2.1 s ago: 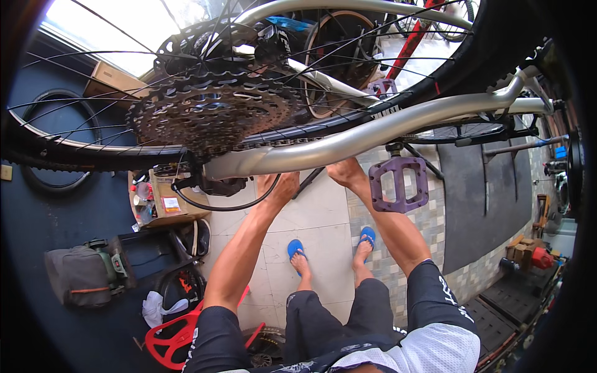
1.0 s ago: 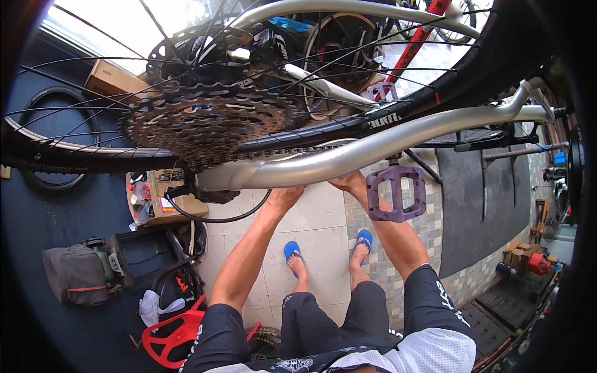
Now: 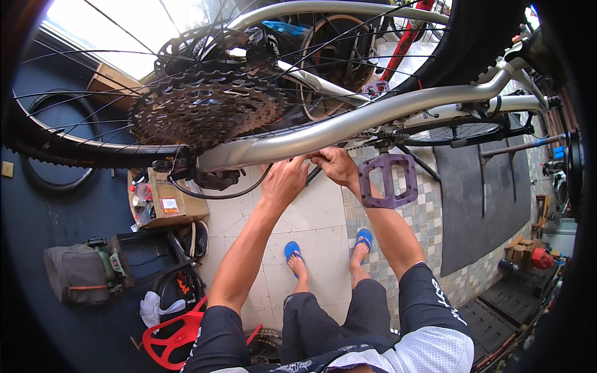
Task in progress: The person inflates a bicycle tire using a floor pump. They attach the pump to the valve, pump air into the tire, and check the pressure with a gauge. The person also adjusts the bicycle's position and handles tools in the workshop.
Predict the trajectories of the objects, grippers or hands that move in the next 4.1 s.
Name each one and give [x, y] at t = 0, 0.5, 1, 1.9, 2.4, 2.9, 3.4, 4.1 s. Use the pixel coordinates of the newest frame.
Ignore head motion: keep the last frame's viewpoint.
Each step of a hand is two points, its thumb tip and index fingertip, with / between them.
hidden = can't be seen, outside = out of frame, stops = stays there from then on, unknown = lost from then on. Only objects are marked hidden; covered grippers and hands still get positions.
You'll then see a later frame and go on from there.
silver mountain bike: [350, 124] [346, 104] [343, 100] [341, 95] [522, 126] stops
left hand: [306, 164]/[305, 156] [299, 161]/[295, 155] [287, 158]/[281, 151] [283, 153]/[273, 155] [344, 228]/[353, 215] [357, 342]/[366, 335] outside outside
right hand: [311, 159]/[308, 156] [333, 181]/[335, 162] [396, 190]/[422, 172] [394, 176]/[406, 168] [409, 242]/[445, 222] outside outside outside

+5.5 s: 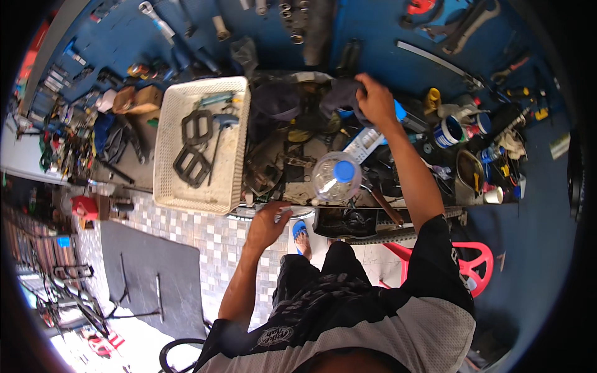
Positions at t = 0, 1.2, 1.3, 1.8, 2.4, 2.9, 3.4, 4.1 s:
dark grey rag: [342, 97] [445, 145] [443, 144] [447, 146] [173, 244] [207, 242] [286, 201] hidden
white plastic basket with pedals and tools: [201, 145] [201, 145] [201, 145] [201, 145] [201, 145] [201, 145] [205, 143] [144, 216]
left hand: [290, 214]/[287, 204] [251, 55]/[253, 47] [253, 72]/[259, 63] [255, 139]/[268, 131] [146, 272]/[189, 233] [190, 277]/[232, 245] [177, 165]/[172, 156] [134, 254]/[138, 252]
right hand: [356, 92]/[359, 78] [456, 137]/[458, 124] [453, 138]/[452, 122] [465, 155]/[464, 129] [163, 244]/[178, 234] [208, 255]/[215, 244] [258, 176]/[279, 156] [183, 242]/[189, 231]

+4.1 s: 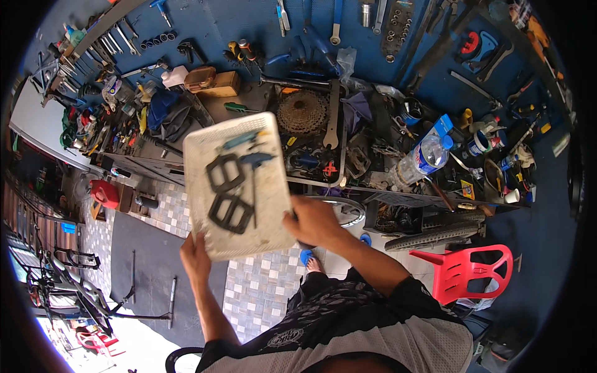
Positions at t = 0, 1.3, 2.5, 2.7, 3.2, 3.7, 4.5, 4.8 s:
white plastic basket with pedals and tools: [239, 185] [343, 135] [298, 124] stops
blue and grey cardboard box: [437, 131] [437, 131] [437, 131] [437, 131] [437, 131] [432, 132] [458, 182] [456, 174]
left hand: [199, 234]/[201, 234] [296, 165]/[295, 151] [315, 173]/[314, 154] [406, 233]/[410, 224] [442, 230]/[443, 224] [418, 153]/[411, 123] [436, 197]/[444, 170] [438, 186]/[445, 160]
right hand: [285, 214]/[289, 205] [389, 172]/[388, 163] [362, 232]/[376, 205] [419, 259]/[426, 240] [463, 241]/[465, 230] [471, 224]/[470, 216] [479, 177]/[478, 170] [466, 141]/[468, 131]

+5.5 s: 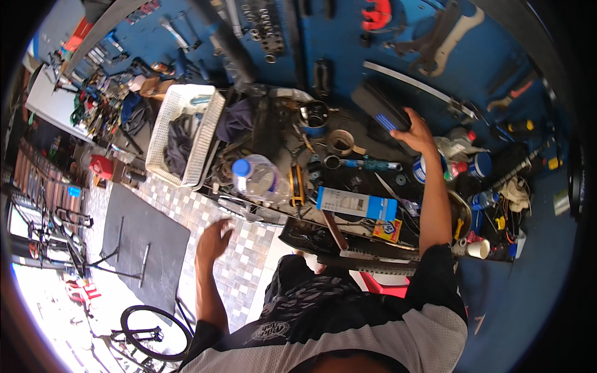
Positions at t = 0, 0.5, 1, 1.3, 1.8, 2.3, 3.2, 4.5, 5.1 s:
silver mountain bike: [140, 343] [140, 343] [140, 343] [140, 343] [140, 343] [140, 343] [140, 343] outside outside
black plastic tool case: [382, 110] [375, 130] [369, 128] [365, 126] [361, 128] [360, 128] hidden hidden hidden
dark navy and black cloth: [248, 121] [252, 118] [246, 66] [230, 59] [228, 62] [258, 126] hidden hidden hidden
left hand: [232, 230]/[229, 218] [274, 136]/[252, 111] [245, 60]/[230, 51] [223, 39]/[209, 41] [224, 44]/[210, 42] [253, 137]/[244, 113] [243, 347]/[240, 344] outside unknown
right hand: [392, 134]/[402, 109] [382, 150]/[391, 122] [366, 139]/[373, 117] [357, 134]/[364, 112] [354, 138]/[361, 117] [355, 147]/[361, 126] [200, 372]/outside outside outside

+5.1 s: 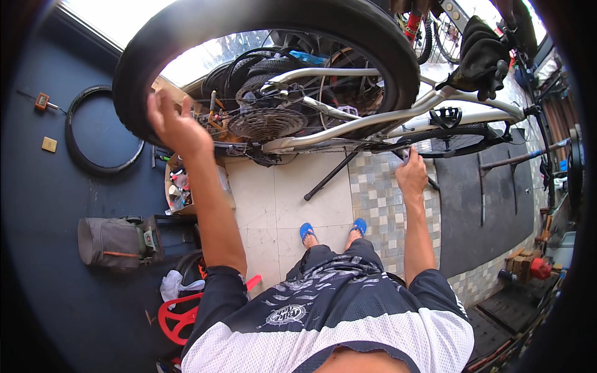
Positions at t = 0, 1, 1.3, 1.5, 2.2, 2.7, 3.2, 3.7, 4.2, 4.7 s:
silver mountain bike: [368, 121] [356, 128] [361, 131] [360, 131] [363, 126] [365, 124] [361, 126] [355, 127] stops
left hand: [161, 93]/[154, 91] [136, 107]/[123, 99] [136, 101]/[122, 92] [136, 100]/[119, 88] [135, 84]/[127, 66] [127, 82]/[126, 64] [121, 89]/[121, 71] [116, 98]/[116, 82] [111, 111]/[113, 93] [118, 106]/[119, 88]
right hand: [403, 165]/[414, 147] [389, 175]/[405, 161] [365, 178]/[385, 165] [351, 179]/[369, 168] [326, 174]/[334, 165] [369, 167]/[378, 156] [407, 166]/[422, 153] [399, 169]/[413, 159] [355, 178]/[373, 167] [331, 173]/[329, 176]

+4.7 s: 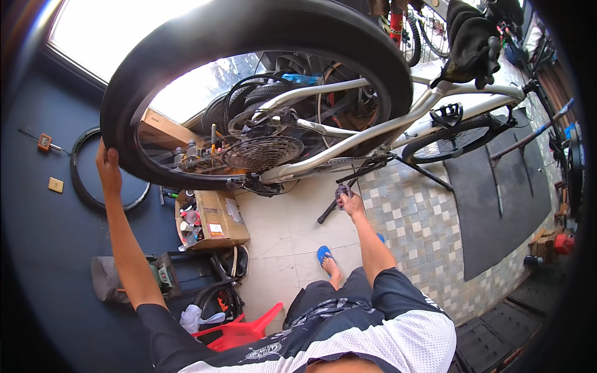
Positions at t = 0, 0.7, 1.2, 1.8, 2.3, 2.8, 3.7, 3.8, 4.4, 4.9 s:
silver mountain bike: [359, 139] [366, 137] [369, 147] [376, 146] [364, 152] [357, 136] [369, 138] [355, 138] [351, 131] [364, 136]
left hand: [114, 146]/[115, 128] [234, 53]/[184, 32] [247, 61]/[201, 30] [386, 74]/[361, 15] [278, 203]/[271, 205] [66, 89]/[71, 80] [61, 97]/[50, 88] [60, 93]/[48, 79] [57, 79]/[61, 70] [90, 118]/[91, 93]
right hand: [341, 192]/[340, 195] [341, 190]/[337, 193] [349, 197]/[344, 195] [341, 193]/[336, 196] [420, 151]/[421, 152] [404, 104]/[409, 92] [392, 106]/[391, 94] [389, 106]/[393, 92] [404, 114]/[410, 104] [376, 183]/[366, 183]

